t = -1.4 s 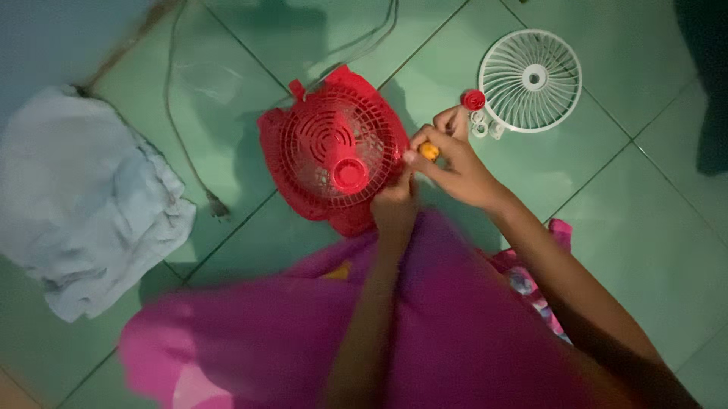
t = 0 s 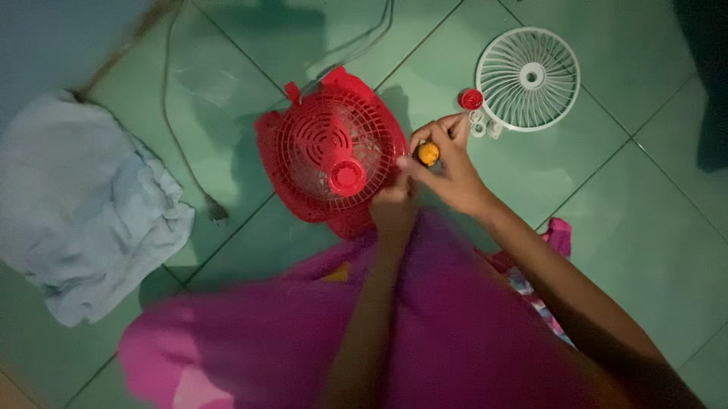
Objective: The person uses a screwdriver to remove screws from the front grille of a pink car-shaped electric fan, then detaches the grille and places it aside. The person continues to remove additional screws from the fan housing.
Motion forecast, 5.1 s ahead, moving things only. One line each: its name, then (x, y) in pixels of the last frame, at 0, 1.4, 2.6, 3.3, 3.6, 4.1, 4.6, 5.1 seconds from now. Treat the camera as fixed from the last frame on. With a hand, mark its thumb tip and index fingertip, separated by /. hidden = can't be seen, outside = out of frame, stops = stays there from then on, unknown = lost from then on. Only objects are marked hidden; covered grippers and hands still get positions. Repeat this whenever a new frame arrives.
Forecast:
black and orange screwdriver: (423, 155) (437, 147) (489, 138) (513, 165) (524, 163) (487, 164) (465, 178) (469, 186)
left hand: (412, 176)/(404, 165) (412, 176)/(406, 168) (407, 177)/(401, 167) (413, 170)/(411, 166) (412, 168)/(406, 165) (406, 174)/(407, 167) (404, 167)/(404, 151) (449, 129)/(436, 134)
right hand: (402, 164)/(414, 145) (425, 150)/(427, 130) (481, 134)/(500, 126) (525, 151)/(526, 159) (539, 145)/(538, 156) (493, 179)/(501, 166) (479, 192)/(495, 172) (514, 147)/(519, 131)

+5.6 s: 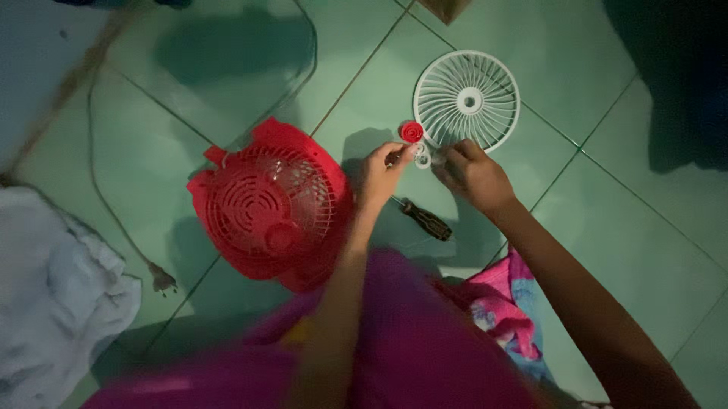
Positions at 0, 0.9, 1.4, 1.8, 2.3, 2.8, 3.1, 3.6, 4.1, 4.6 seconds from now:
red electric fan body: (271, 204) (271, 204) (271, 204) (271, 204) (271, 204) (271, 204) (271, 204) (294, 197) (299, 195) (281, 211)
black and orange screwdriver: (416, 214) (416, 214) (416, 214) (416, 214) (416, 214) (410, 207) (420, 207) (420, 202) (403, 204) (367, 190)
small white plastic fan part: (439, 159) (454, 182) (452, 182) (450, 173) (447, 161) stops
left hand: (411, 151)/(407, 149) (446, 177)/(446, 158) (451, 182)/(449, 153) (418, 183)/(413, 165) (422, 226)/(415, 223) (228, 220)/(217, 197) (206, 215)/(193, 199) (320, 167)/(317, 139) (259, 131)/(239, 135) (209, 201)/(203, 178)
right hand: (442, 174)/(444, 154) (449, 192)/(453, 181) (448, 194)/(462, 173) (445, 182)/(458, 165) (435, 181)/(464, 148) (418, 222)/(431, 202) (427, 224)/(440, 204) (429, 212)/(434, 206) (419, 208)/(416, 212) (385, 195)/(386, 193)

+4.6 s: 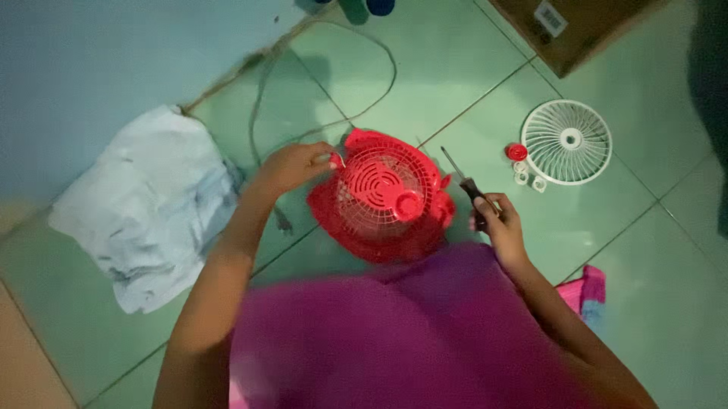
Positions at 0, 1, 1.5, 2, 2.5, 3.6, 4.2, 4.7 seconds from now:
red electric fan body: (381, 195) (373, 170) (404, 182) (404, 189) (408, 187) (417, 181) (412, 179) (408, 182)
black and orange screwdriver: (471, 190) (497, 195) (529, 189) (516, 198) (499, 198) (489, 189) (488, 181) (493, 183)
left hand: (334, 168)/(330, 151) (321, 176)/(310, 169) (420, 240)/(398, 217) (436, 177)/(405, 137) (436, 176)/(409, 147) (452, 165)/(422, 133) (488, 201)/(487, 171) (496, 195)/(483, 174)
right hand: (480, 201)/(478, 202) (503, 208)/(503, 205) (534, 186)/(541, 184) (521, 195)/(528, 190) (493, 209)/(510, 190) (482, 197)/(489, 177) (477, 201)/(488, 172) (494, 181)/(510, 173)

